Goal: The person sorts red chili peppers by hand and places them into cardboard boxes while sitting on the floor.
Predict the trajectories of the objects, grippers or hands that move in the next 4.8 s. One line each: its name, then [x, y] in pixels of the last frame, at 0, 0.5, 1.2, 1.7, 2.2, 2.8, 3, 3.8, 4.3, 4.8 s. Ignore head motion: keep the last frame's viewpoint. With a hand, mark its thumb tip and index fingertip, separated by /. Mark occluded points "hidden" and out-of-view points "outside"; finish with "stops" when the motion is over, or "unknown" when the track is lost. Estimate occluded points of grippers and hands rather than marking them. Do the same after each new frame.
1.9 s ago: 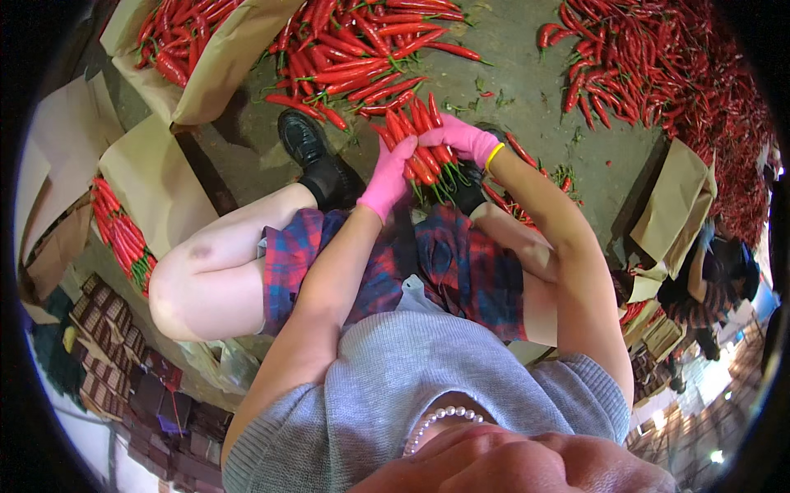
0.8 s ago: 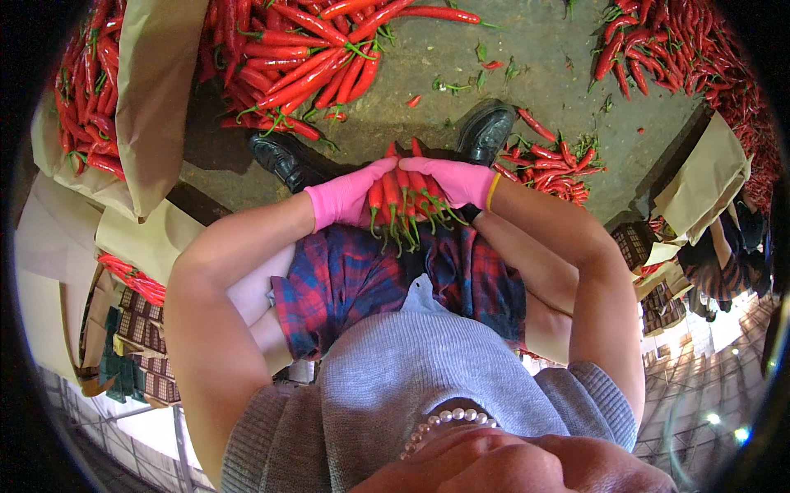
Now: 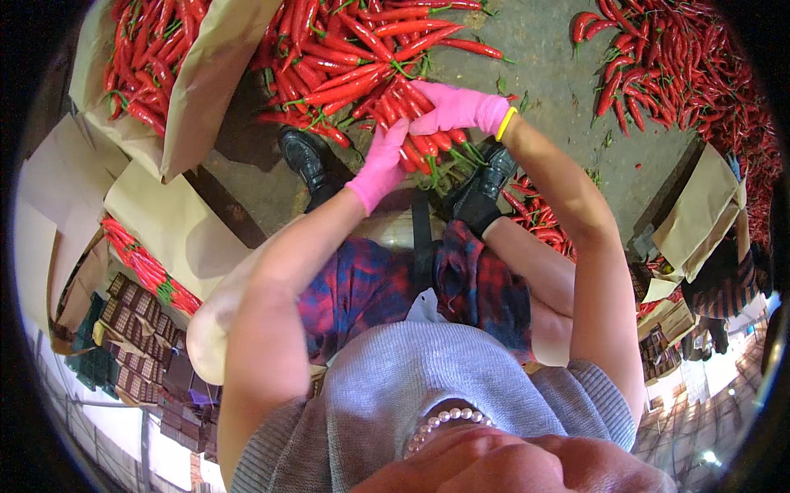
bunch of red chili peppers: [420, 128] [441, 168] [473, 72] [459, 118] [420, 191] [421, 197] [414, 158] outside outside hidden
left hand: [405, 117]/[409, 103] [427, 162]/[430, 143] [464, 66]/[447, 39] [457, 90]/[466, 85] [412, 158]/[434, 178] [418, 165]/[439, 187] [416, 124]/[432, 134] unknown
right hand: [411, 129]/[394, 111] [444, 175]/[436, 135] [473, 72]/[462, 54] [466, 115]/[453, 94] [426, 168]/[411, 181] [423, 174]/[406, 187] [429, 133]/[402, 130] outside outside outside

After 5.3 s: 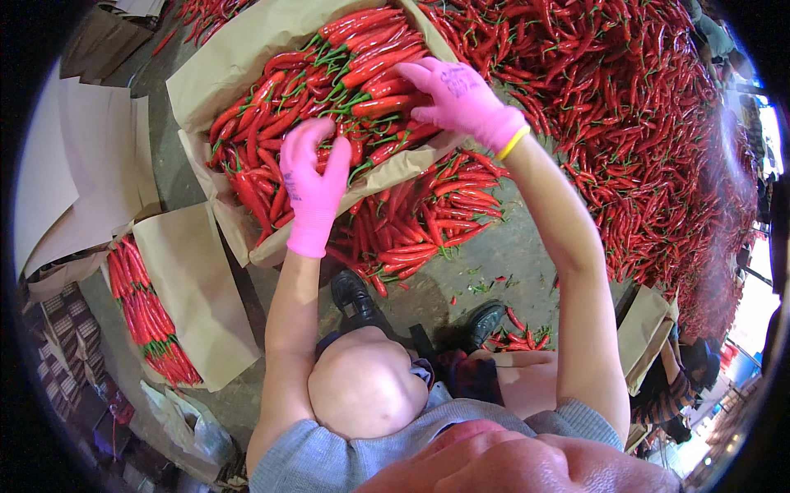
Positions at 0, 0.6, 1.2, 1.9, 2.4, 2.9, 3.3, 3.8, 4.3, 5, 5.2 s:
red chili pepper with green stem: hidden hidden hidden hidden hidden hidden hidden [414, 68] [445, 95] [440, 90] [451, 50]
left hand: [342, 142]/[331, 125] [364, 164]/[356, 162] [399, 134]/[389, 130] [362, 130]/[353, 126] [315, 109]/[299, 86] [339, 88]/[319, 65] [333, 84]/[314, 63] [336, 101]/[313, 74] [405, 124]/[410, 102] [389, 117]/[399, 101] [391, 115]/[397, 97]
right hand: [416, 108]/[399, 67] [427, 86]/[405, 59] [450, 97]/[446, 85] [437, 93]/[432, 79] [398, 64]/[387, 55] [516, 14]/outside [404, 31]/[401, 17] [424, 74]/[414, 63] [465, 102]/[457, 88] [449, 100]/[447, 88] [442, 65]/[441, 55]

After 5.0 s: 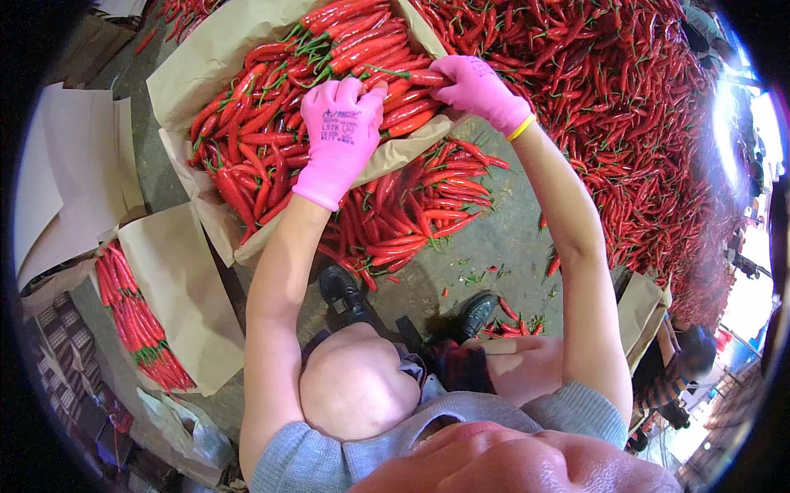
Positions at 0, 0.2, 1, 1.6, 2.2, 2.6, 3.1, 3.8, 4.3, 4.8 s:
red chili pepper with green stem: [427, 78] [438, 36] [411, 4] [511, 84] [492, 167] [503, 182] [503, 185] [501, 218] [501, 250] [534, 323]
long red chili pepper: hidden hidden hidden hidden hidden hidden [467, 182] [457, 206] [430, 235] [511, 306]
curved red chili pepper: hidden hidden hidden hidden hidden hidden hidden hidden [470, 237] [512, 319]
left hand: [374, 106]/[384, 89] [376, 103]/[382, 85] [327, 80]/[308, 48] [308, 149]/[289, 100] [419, 191]/[421, 170] [420, 185]/[419, 172] [383, 97]/[374, 78] [443, 211]/[443, 192] [446, 219]/[448, 208] [515, 331]/[532, 298]
right hand: [436, 88]/[434, 75] [428, 51]/[428, 41] [411, 21]/[402, 15] [488, 107]/[471, 96] [484, 181]/[486, 173] [489, 189]/[490, 178] [499, 194]/[498, 177] [483, 229]/[474, 214] [482, 259]/[469, 230] [529, 315]/[539, 313]

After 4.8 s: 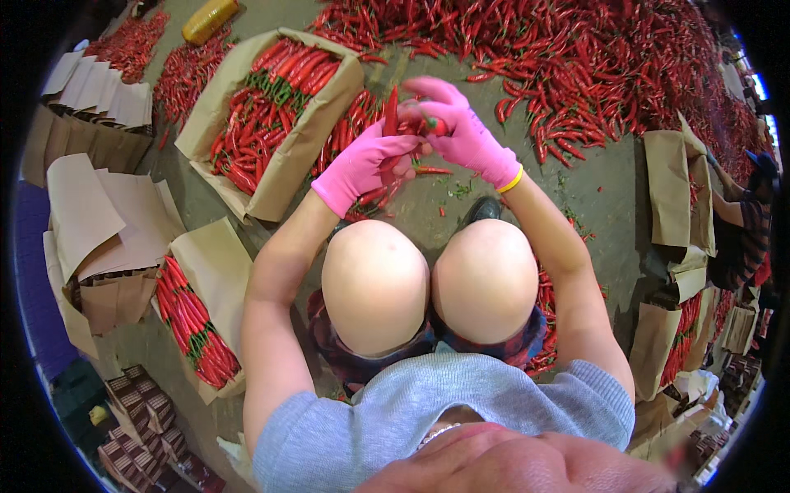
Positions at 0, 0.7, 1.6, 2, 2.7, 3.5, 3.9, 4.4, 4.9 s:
red chili pepper with green stem: [436, 126] [534, 141] [467, 172] hidden hidden hidden hidden hidden hidden
long red chili pepper: [391, 115] [316, 129] hidden hidden hidden hidden hidden hidden hidden
curved red chili pepper: [407, 128] [377, 123] hidden hidden hidden hidden hidden hidden hidden
bunch of red chili peppers: hidden hidden hidden hidden [412, 187] [464, 117] [416, 100] [419, 160] [430, 145]
small handful of red chili peppers: hidden hidden hidden hidden [376, 157] [414, 125] [362, 105] [420, 133] [344, 136]
left hand: [405, 127]/[422, 111] [354, 163]/[377, 130] [419, 187]/[410, 172] [372, 200]/[372, 188] [373, 168]/[364, 158] [405, 128]/[403, 120] [374, 110]/[371, 106] [408, 137]/[408, 129] [358, 138]/[360, 133]
right hand: [431, 126]/[415, 105] [529, 152]/[490, 96] [468, 185]/[467, 164] [407, 161]/[407, 151] [422, 187]/[417, 178] [452, 116]/[449, 115] [425, 101]/[424, 96] [432, 163]/[429, 156] [436, 154]/[432, 142]

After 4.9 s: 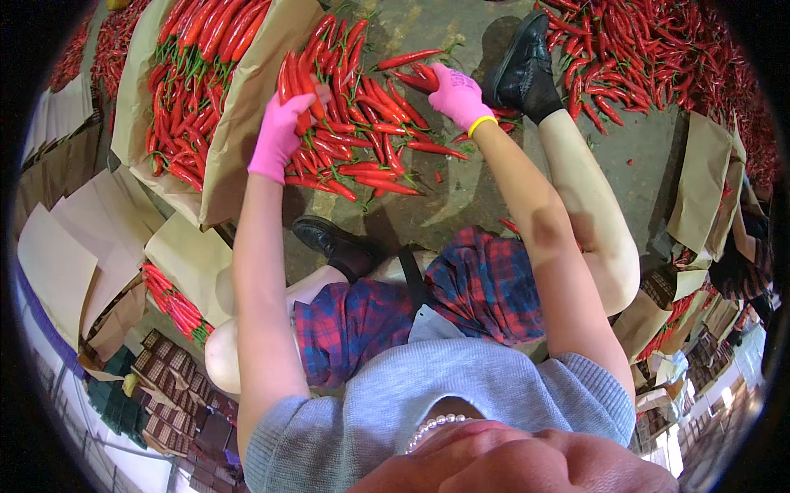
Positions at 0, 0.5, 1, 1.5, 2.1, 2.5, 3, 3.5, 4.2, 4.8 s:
bunch of red chili peppers: [422, 79] [459, 53] [427, 93] [431, 120] [401, 21] [536, 45] [427, 143] [457, 179] [483, 181] [428, 166]
small handful of red chili peppers: [298, 89] [349, 73] [419, 51] [383, 21] [370, 83] [417, 45] [395, 140] hidden hidden hidden
left hand: [317, 90]/[321, 78] [372, 93]/[364, 75] [407, 68]/[398, 43] [391, 40]/[378, 28] [397, 87]/[380, 74] [415, 65]/[414, 52] [405, 147]/[398, 132] [443, 123]/[448, 122] [427, 130]/[446, 113] [429, 129]/[438, 111]
right hand: [431, 92]/[426, 74] [451, 72]/[454, 63] [438, 100]/[434, 93] [446, 129]/[429, 107] [415, 28]/[419, 17] [511, 45]/[512, 33] [431, 154]/[428, 138] [449, 167]/[457, 157] [475, 168]/[485, 162] [430, 151]/[442, 143]

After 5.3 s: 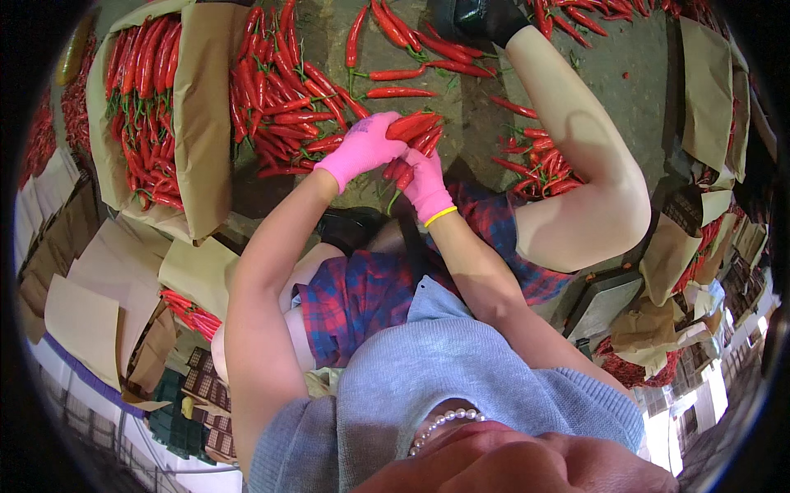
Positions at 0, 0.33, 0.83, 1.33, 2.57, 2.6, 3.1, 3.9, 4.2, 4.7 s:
bunch of red chili peppers: [413, 158] [430, 118] [380, 29] [399, 37] [429, 91] [430, 90] [448, 73] [439, 94] [403, 169] [430, 147]
small handful of red chili peppers: [411, 126] [433, 96] [342, 32] [359, 48] hidden hidden hidden hidden hidden hidden
left hand: [402, 144]/[398, 119] [417, 114]/[412, 87] [356, 33]/[349, 19] [372, 48]/[363, 35] [427, 85]/[424, 69] [428, 90]/[424, 72] [439, 74]/[448, 65] [425, 96]/[425, 85] [394, 167]/[388, 148] [419, 149]/[415, 129]
right hand: [402, 145]/[408, 124] [417, 115]/[421, 99] [361, 40]/[369, 26] [382, 52]/[381, 30] [428, 96]/[430, 75] [430, 101]/[433, 79] [450, 77]/[452, 55] [440, 91]/[436, 69] [403, 161]/[386, 146] [428, 146]/[416, 117]

